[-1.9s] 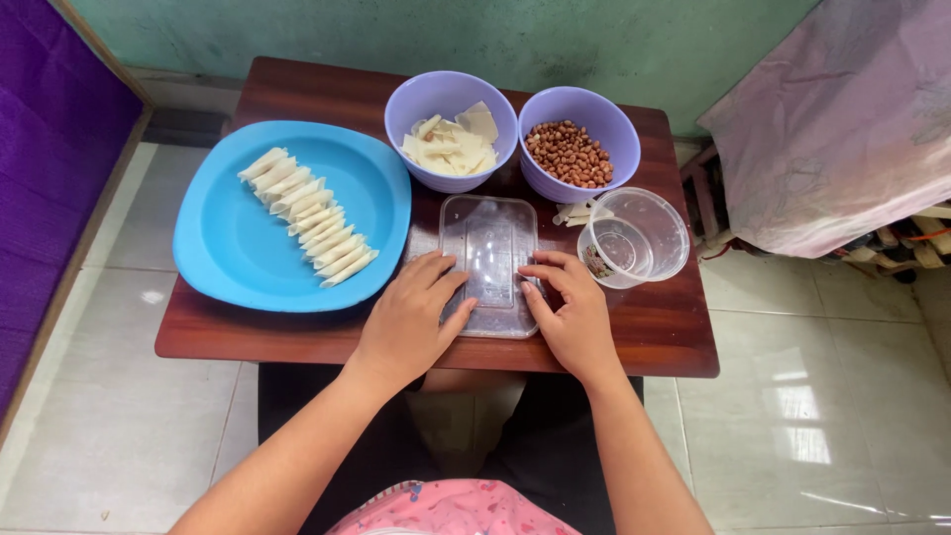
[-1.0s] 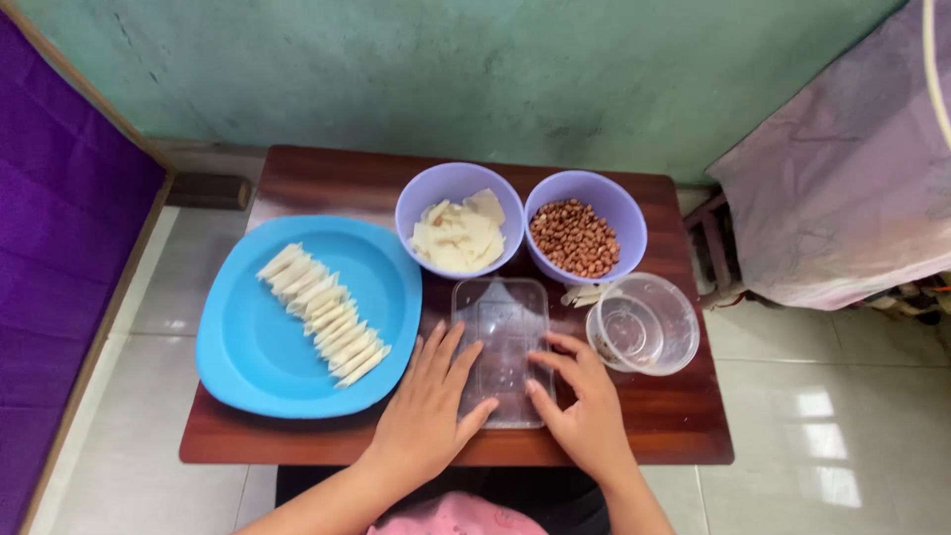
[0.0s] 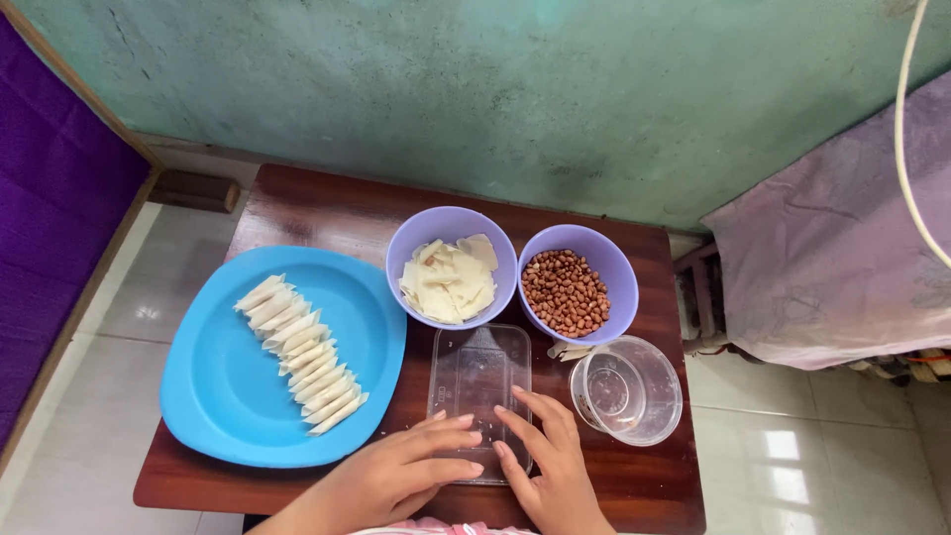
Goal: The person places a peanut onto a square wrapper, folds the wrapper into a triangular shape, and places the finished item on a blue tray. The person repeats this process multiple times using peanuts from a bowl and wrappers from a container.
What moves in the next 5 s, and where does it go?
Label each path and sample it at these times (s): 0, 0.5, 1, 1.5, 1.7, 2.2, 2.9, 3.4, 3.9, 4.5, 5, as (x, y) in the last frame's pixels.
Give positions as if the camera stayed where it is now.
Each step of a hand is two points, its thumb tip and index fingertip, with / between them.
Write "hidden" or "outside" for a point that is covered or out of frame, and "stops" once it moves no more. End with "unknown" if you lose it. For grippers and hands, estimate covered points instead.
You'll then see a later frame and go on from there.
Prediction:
square white pastry wrapper: hidden hidden hidden hidden (465, 255) (473, 323) (466, 386) (448, 369) (483, 416) (481, 396) (479, 394)
small white pastry wrapper piece: hidden hidden hidden hidden hidden hidden (515, 400) (472, 286) hidden hidden hidden
left hand: (446, 481)/(476, 472) (424, 300)/(413, 283) (444, 258)/(433, 251) (458, 272)/(464, 250) (466, 258)/(473, 224) (467, 325)/(479, 298) (451, 391)/(466, 340) (426, 361)/(440, 319) (472, 416)/(485, 368) (466, 392)/(474, 376) (469, 423)/(466, 382)
right hand: (500, 446)/(498, 411) (470, 305)/(473, 283) (494, 252)/(490, 242) (493, 246)/(494, 250) (475, 248)/(485, 247) (477, 324)/(483, 293) (479, 397)/(474, 374) (455, 304)/(483, 222) (494, 423)/(492, 384) (497, 410)/(490, 386) (488, 418)/(489, 389)

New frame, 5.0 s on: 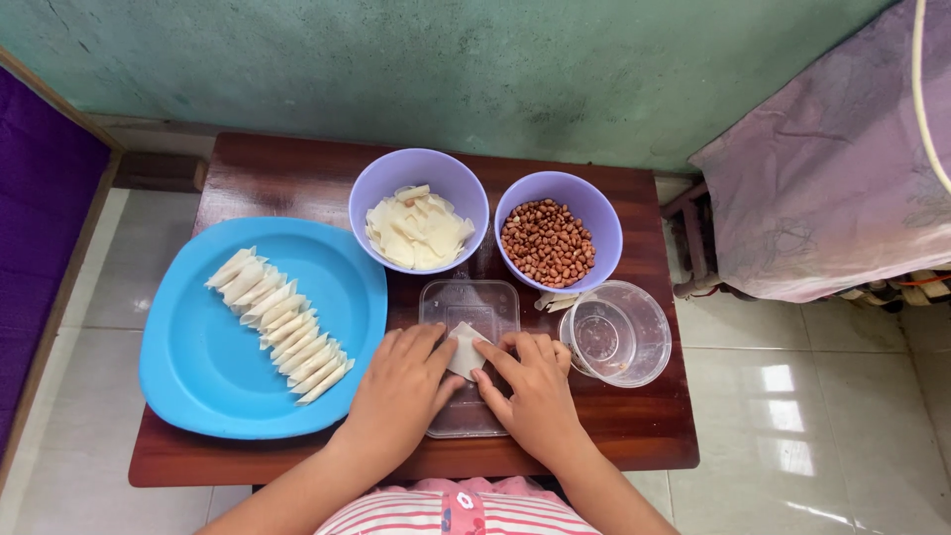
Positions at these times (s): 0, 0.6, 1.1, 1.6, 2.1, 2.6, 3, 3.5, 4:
square white pastry wrapper: (467, 351) (464, 340) (475, 330) stops
left hand: (459, 380)/(453, 341) (456, 378)/(461, 342) (485, 345)/(485, 326) (526, 240)/(524, 246) (514, 253)/(518, 259) (518, 213)/(522, 216) (514, 220)/(527, 218) (522, 257)/(531, 235) (516, 210)/(521, 210)
right hand: (477, 373)/(476, 345) (478, 368)/(477, 355) (575, 340)/(564, 316) (604, 266)/(591, 261) (587, 268)/(584, 246) (586, 225)/(576, 201) (597, 231)/(588, 212) (551, 261)/(545, 234) (597, 234)/(587, 219)

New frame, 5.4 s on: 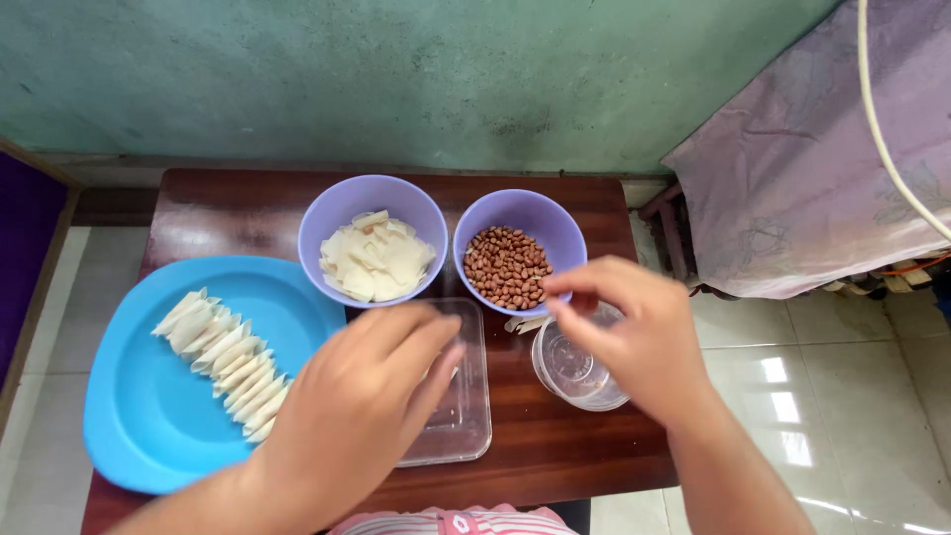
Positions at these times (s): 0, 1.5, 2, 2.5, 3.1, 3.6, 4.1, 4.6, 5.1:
left hand: (455, 355)/(456, 326) (430, 410)/(426, 410) (429, 407)/(425, 407) (428, 407)/(422, 407) (429, 405)/(425, 403) (426, 407)/(431, 397) (421, 408)/(421, 412) (425, 406)/(428, 394) (424, 405)/(424, 399)
right hand: (550, 303)/(546, 293) (437, 402)/(431, 391) (438, 402)/(429, 391) (436, 402)/(434, 393) (437, 407)/(431, 394) (438, 406)/(432, 395) stops

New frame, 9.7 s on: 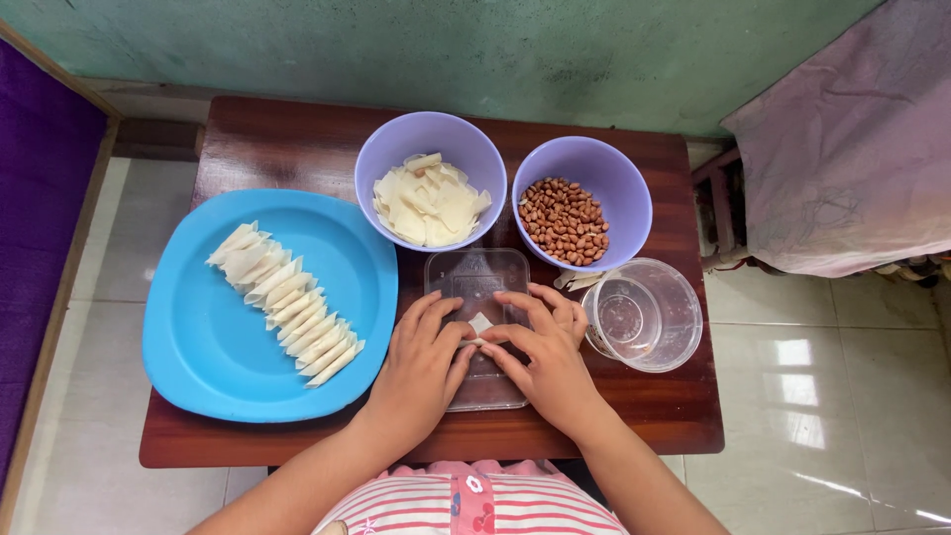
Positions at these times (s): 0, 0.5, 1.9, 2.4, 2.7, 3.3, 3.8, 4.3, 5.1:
right hand: (485, 346)/(486, 341) (485, 347)/(488, 344) (486, 349)/(485, 340) (487, 348)/(486, 341) (486, 350)/(486, 341) (488, 349)/(489, 342) (488, 349)/(491, 344) (489, 352)/(489, 337) (597, 344)/(614, 340)

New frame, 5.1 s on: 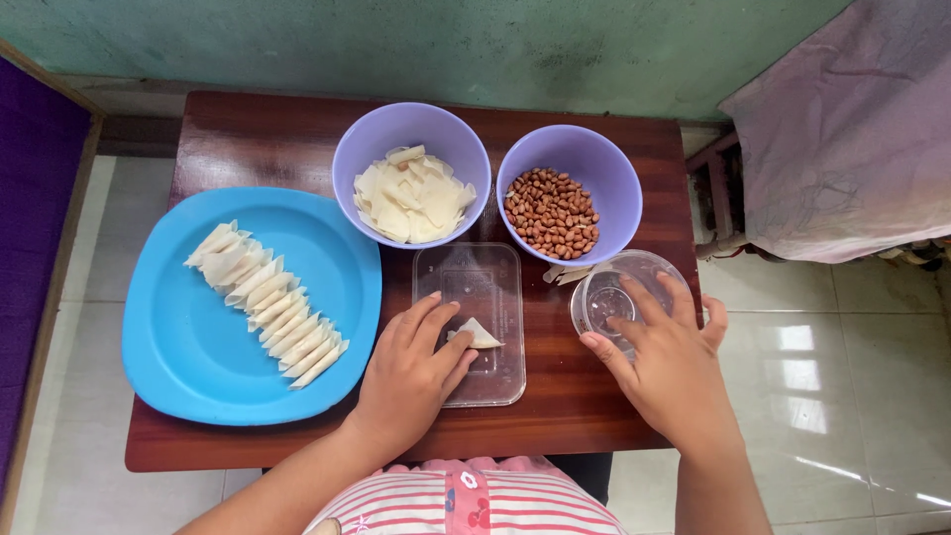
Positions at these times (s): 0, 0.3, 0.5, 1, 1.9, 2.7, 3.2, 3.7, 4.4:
right hand: (587, 339)/(605, 334) (600, 340)/(619, 318) (582, 352)/(572, 320) (499, 352)/(468, 329) (506, 346)/(468, 328) (606, 334)/(603, 369) (511, 355)/(481, 333) (504, 342)/(478, 333) (475, 349)/(478, 341)

